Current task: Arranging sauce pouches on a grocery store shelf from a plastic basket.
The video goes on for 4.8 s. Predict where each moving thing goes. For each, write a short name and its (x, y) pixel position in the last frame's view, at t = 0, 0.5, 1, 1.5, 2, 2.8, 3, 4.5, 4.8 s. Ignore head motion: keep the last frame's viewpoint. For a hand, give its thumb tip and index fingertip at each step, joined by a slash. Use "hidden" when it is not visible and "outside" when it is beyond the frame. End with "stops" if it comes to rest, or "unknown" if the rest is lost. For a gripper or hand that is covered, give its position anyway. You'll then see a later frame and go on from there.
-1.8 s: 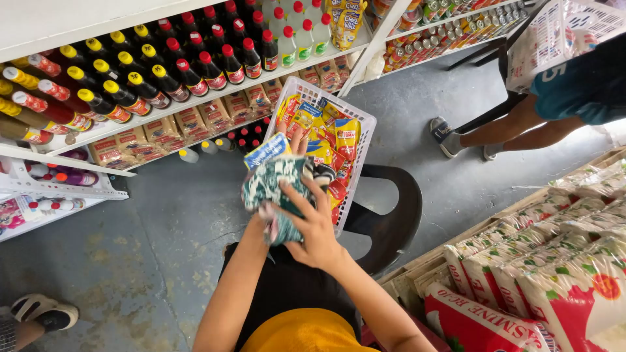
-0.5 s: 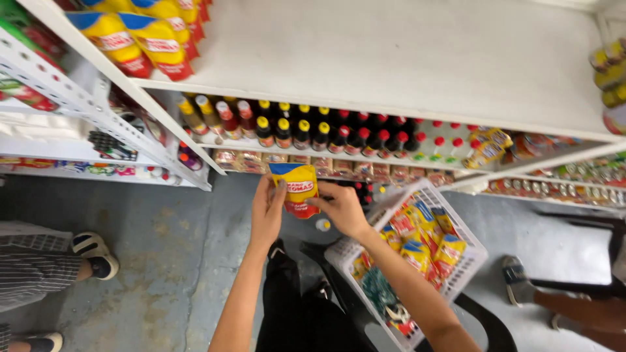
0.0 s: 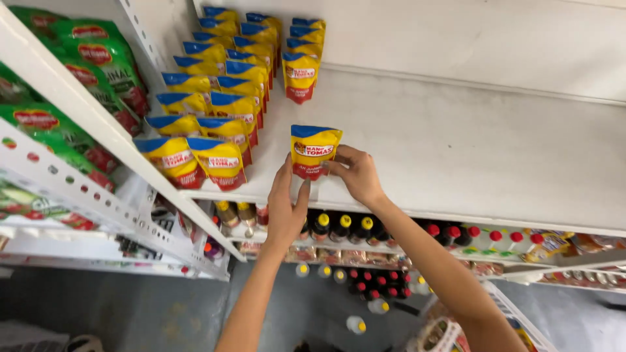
yellow Mang Tomas sauce pouch: (314, 153) (293, 86) (296, 90) (296, 90) (297, 88) (293, 84) stops
left hand: (306, 182)/(290, 153) (295, 108)/(262, 81) (298, 117)/(267, 85) (293, 115)/(264, 83) (292, 115)/(264, 82) (289, 119)/(263, 89) (293, 129)/(270, 98) (456, 351)/(448, 332) (474, 349)/(454, 335)
right hand: (327, 165)/(324, 154) (299, 85)/(292, 74) (303, 98)/(300, 87) (304, 103)/(302, 99) (302, 102)/(301, 96) (300, 112)/(308, 94) (311, 136)/(318, 110) outside outside

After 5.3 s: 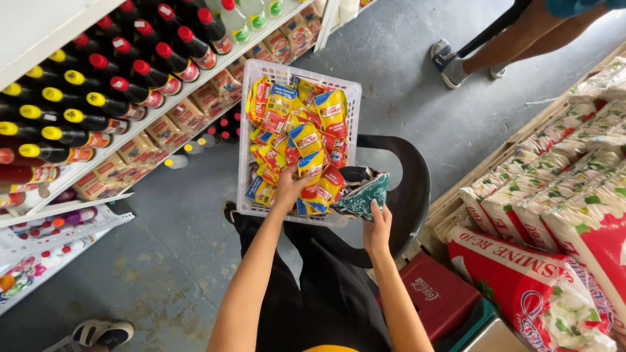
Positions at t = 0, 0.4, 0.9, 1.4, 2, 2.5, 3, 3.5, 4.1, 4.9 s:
green and white patterned cloth: (361, 193) (302, 161) (315, 157) (349, 164) (288, 168) (305, 198) (322, 184) (329, 196) stops
yellow Mang Tomas sauce pouch: (311, 168) (280, 180) (275, 171) (313, 205) (264, 229) (224, 252) (228, 230) (206, 230) (60, 234) outside
left hand: (313, 175)/(312, 167) (284, 179)/(297, 171) (259, 188)/(278, 170) (281, 212)/(304, 183) (248, 217)/(274, 179) (186, 218)/(234, 222) (176, 199)/(211, 204) (164, 213)/(176, 211) (100, 252)/(82, 237) outside
right hand: (375, 202)/(369, 194) (295, 200)/(289, 180) (302, 218)/(295, 198) (355, 182)/(334, 171) (277, 279)/(250, 254) (306, 277)/(278, 276) (325, 236)/(305, 222) (241, 251)/(229, 214) (111, 233)/(99, 221) outside

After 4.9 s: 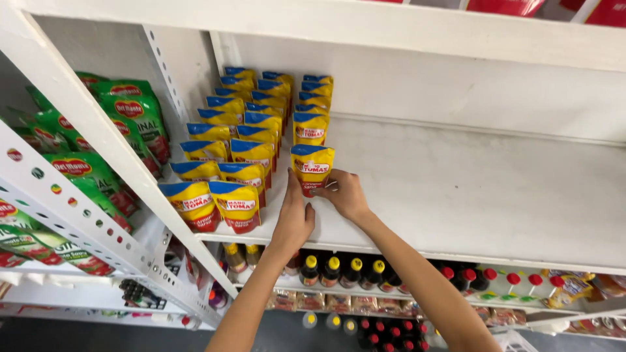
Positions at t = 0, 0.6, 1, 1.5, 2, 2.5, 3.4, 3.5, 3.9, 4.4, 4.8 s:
yellow Mang Tomas sauce pouch: (312, 169) (306, 150) (303, 152) (302, 151) (305, 153) (310, 142) hidden hidden hidden hidden hidden
left hand: (309, 205)/(290, 169) (307, 187)/(286, 153) (306, 188)/(281, 153) (303, 190)/(279, 153) (300, 190)/(280, 158) (309, 204)/(296, 179) outside outside outside outside outside
right hand: (314, 191)/(319, 178) (307, 171)/(312, 158) (305, 173)/(309, 160) (304, 172)/(308, 161) (304, 179)/(311, 164) (336, 201)/(345, 170) outside outside outside outside outside

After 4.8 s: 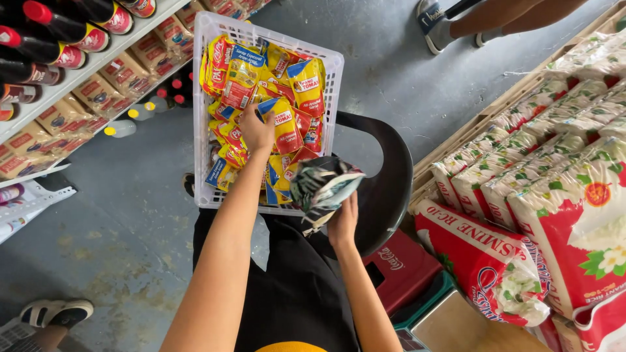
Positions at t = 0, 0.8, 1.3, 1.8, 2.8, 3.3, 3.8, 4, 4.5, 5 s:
green and white patterned cloth: (324, 188) (286, 159) (248, 163) (282, 217) (243, 234) (272, 218) (267, 207) (269, 180) (257, 192) (257, 192)
yellow Mang Tomas sauce pouch: (281, 125) (268, 189) (256, 229) (248, 263) (238, 268) (231, 271) (217, 263) (200, 263) (109, 271) outside
left hand: (274, 112)/(259, 105) (269, 190)/(275, 172) (227, 248)/(242, 216) (252, 246)/(255, 227) (217, 239)/(240, 208) (183, 295)/(216, 212) (150, 292)/(189, 210) (121, 298)/(149, 214) (82, 301)/(71, 245) outside
right hand: (345, 192)/(345, 180) (288, 184)/(299, 165) (287, 173)/(246, 174) (267, 266)/(267, 218) (235, 340)/(212, 287) (263, 250)/(254, 253) (273, 230)/(260, 236) (263, 241)/(264, 216) (161, 268)/(119, 259) outside

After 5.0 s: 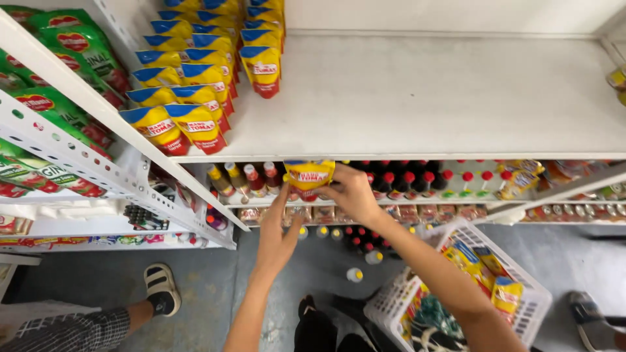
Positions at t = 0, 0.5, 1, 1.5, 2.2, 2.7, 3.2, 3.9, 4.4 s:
green and white patterned cloth: (436, 323) (436, 323) (436, 323) (436, 323) (436, 323) (436, 323) (436, 323) (453, 303) (430, 306)
yellow Mang Tomas sauce pouch: (309, 178) (258, 86) (254, 93) (252, 90) (253, 94) (254, 95) (254, 95) hidden hidden
yellow Mang Tomas sauce pouch: (490, 288) (490, 288) (490, 288) (490, 288) (490, 288) (490, 288) (490, 288) (490, 288) (466, 281)
left hand: (300, 214)/(287, 184) (254, 120)/(236, 93) (259, 125)/(232, 97) (260, 127)/(234, 97) (261, 133)/(234, 102) (258, 133)/(238, 110) (344, 212)/(343, 199) (451, 299)/(456, 294) (447, 271)/(441, 261)
right hand: (320, 189)/(318, 173) (264, 101)/(261, 88) (263, 103)/(260, 91) (266, 109)/(264, 102) (266, 112)/(264, 105) (281, 131)/(285, 112) (425, 212)/(422, 202) (467, 317)/(468, 308) (414, 330)/(429, 316)

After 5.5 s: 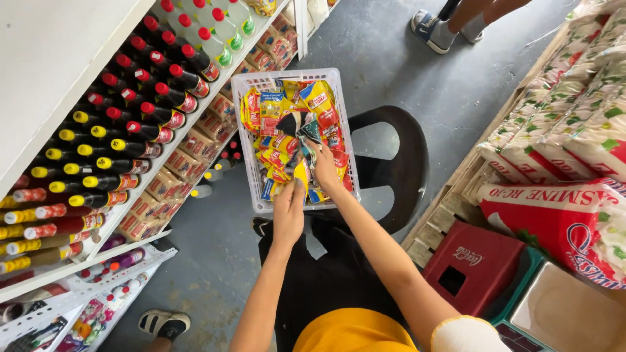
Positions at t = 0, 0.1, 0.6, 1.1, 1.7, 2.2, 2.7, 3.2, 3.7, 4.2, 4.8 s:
green and white patterned cloth: (303, 135) (296, 140) (296, 166) (279, 154) (291, 188) (296, 167) (296, 167) (296, 167) hidden hidden hidden
yellow Mang Tomas sauce pouch: (301, 176) (290, 182) (274, 196) (274, 202) (211, 210) (196, 235) (95, 264) outside outside outside outside
left hand: (301, 182)/(304, 191) (290, 188)/(295, 195) (239, 171)/(253, 157) (261, 179)/(276, 162) (169, 211)/(191, 164) (164, 250)/(160, 212) (128, 290)/(107, 270) outside outside outside outside
right hand: (311, 153)/(306, 140) (308, 152)/(300, 144) (306, 195)/(306, 176) (304, 216)/(278, 191) (299, 212)/(281, 209) (245, 244)/(221, 216) (131, 265)/(103, 252) outside outside outside outside

